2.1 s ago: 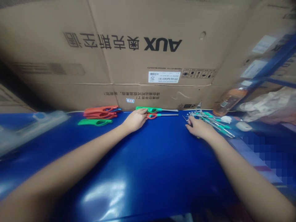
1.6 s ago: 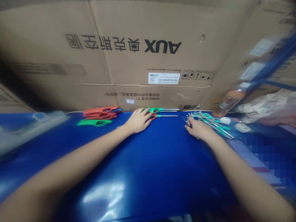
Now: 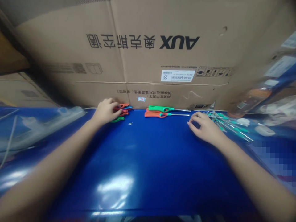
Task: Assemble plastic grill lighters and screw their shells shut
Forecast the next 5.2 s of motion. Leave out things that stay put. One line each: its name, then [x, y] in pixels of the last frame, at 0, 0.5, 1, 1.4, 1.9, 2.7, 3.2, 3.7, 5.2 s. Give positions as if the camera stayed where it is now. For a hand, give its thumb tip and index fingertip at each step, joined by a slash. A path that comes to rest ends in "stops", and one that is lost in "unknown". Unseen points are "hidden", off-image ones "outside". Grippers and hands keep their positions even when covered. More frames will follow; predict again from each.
orange lighter shell half: [119, 106] [120, 102] [169, 145] [162, 145] [165, 149] [164, 165] [162, 157] [161, 152] [160, 146]
orange lighter shell half: hidden hidden hidden [163, 142] [167, 135] [165, 143] [162, 142] [159, 139] [159, 135]
left hand: [122, 110]/[119, 109] [120, 104]/[119, 106] [167, 146]/[167, 147] [155, 150]/[160, 137] [151, 147]/[156, 137] [153, 149]/[153, 148] [152, 154]/[157, 150] [151, 149]/[155, 146] [153, 154]/[160, 145]
right hand: [189, 122]/[190, 125] [188, 123]/[189, 125] [171, 148]/[168, 145] [174, 153]/[176, 153] [180, 131]/[181, 132] [177, 159]/[186, 161] [173, 153]/[171, 148] [171, 147]/[170, 146] [213, 127]/[213, 123]

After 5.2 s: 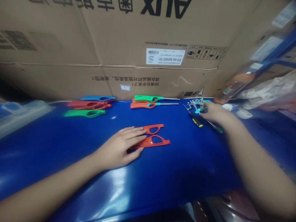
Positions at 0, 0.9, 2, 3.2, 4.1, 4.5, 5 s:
metal nozzle assembly with white wires: [207, 119] [205, 118] [207, 101] [197, 101] [191, 103] [192, 102] [196, 99]
left hand: [141, 150]/[149, 138] [139, 147]/[146, 138] [139, 145]/[146, 138] [139, 145]/[146, 137] [181, 108]/[178, 105] [178, 107]/[176, 103] [178, 109]/[177, 104]
right hand: [201, 114]/[202, 110] [199, 105]/[201, 107] [206, 102]/[204, 99] [197, 100]/[196, 101] [193, 104]/[190, 104] [195, 103]/[192, 103] [198, 99]/[196, 100]

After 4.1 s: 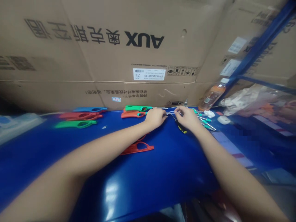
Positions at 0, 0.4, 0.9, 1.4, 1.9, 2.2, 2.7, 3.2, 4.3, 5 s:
metal nozzle assembly with white wires: [175, 112] [176, 111] [178, 109] [190, 101] [151, 132] [145, 140] [144, 141] [142, 142] [142, 146] [142, 148]
left hand: [167, 117]/[164, 114] [165, 116]/[163, 112] [165, 118]/[164, 113] [164, 117]/[163, 115] [137, 139]/[139, 135] [127, 150]/[129, 150] [126, 148]/[127, 149] [127, 152]/[133, 145] [128, 169]/[139, 165] [128, 170]/[138, 167]
right hand: [176, 113]/[175, 113] [179, 112]/[176, 112] [180, 109]/[179, 109] [189, 102]/[187, 104] [153, 137]/[149, 136] [146, 142]/[145, 143] [146, 142]/[143, 142] [145, 144]/[143, 144] [145, 145]/[142, 147] [144, 148]/[144, 149]

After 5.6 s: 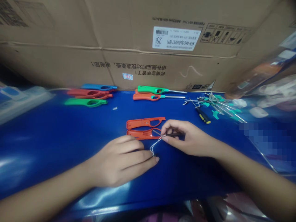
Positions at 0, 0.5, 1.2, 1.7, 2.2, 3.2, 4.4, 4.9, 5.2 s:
metal nozzle assembly with white wires: [161, 138] [161, 140] [162, 138] [162, 139] [163, 140] [163, 139] [158, 146] stops
left hand: [146, 163]/[158, 160] [144, 162]/[157, 159] [144, 164]/[158, 161] [145, 165]/[158, 162] [145, 164]/[157, 161] [143, 161]/[156, 158] [153, 150]/[156, 150] [150, 152]/[153, 150] [150, 152]/[153, 149]
right hand: [162, 137]/[162, 136] [162, 139]/[159, 142] [162, 139]/[166, 137] [164, 138]/[162, 139] [163, 138]/[163, 142] [164, 139]/[168, 138] [161, 147]/[161, 147] stops

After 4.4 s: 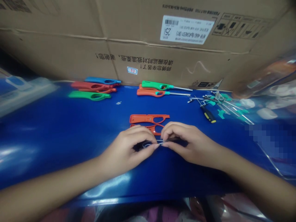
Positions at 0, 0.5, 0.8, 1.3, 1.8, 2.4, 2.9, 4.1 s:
metal nozzle assembly with white wires: [162, 142] [161, 144] [161, 143] [163, 141] [165, 137] [167, 131] [170, 132] [170, 131]
left hand: [157, 146]/[159, 146] [153, 148]/[156, 146] [154, 147]/[157, 145] [152, 146]/[161, 140] [152, 141]/[156, 130] [151, 139]/[155, 134] [148, 131]/[153, 126] [148, 130]/[154, 128]
right hand: [164, 144]/[165, 144] [164, 146]/[165, 147] [163, 145]/[165, 145] [165, 143]/[167, 142] [167, 142]/[163, 136] [171, 134]/[165, 134] [174, 135]/[170, 134] [175, 131]/[173, 134]

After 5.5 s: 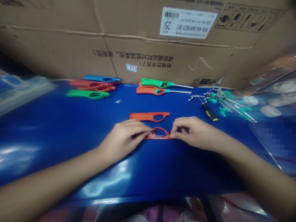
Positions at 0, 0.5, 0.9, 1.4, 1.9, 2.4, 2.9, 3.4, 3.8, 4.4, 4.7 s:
left hand: [149, 132]/[154, 133] [150, 133]/[154, 133] [146, 143]/[156, 131] [145, 139]/[153, 131] [148, 139]/[152, 133] [150, 141]/[154, 128] [151, 142]/[154, 128] [152, 143]/[155, 131] [151, 142]/[156, 132] [149, 141]/[158, 140] [149, 143]/[157, 141]
right hand: [170, 133]/[173, 137] [172, 134]/[173, 138] [173, 133]/[175, 137] [167, 138]/[164, 137] [164, 142]/[165, 144] [164, 140]/[158, 138] [164, 150]/[152, 137] [164, 135]/[164, 137] [165, 138]/[162, 136] [168, 141]/[167, 142] [168, 143]/[165, 141]

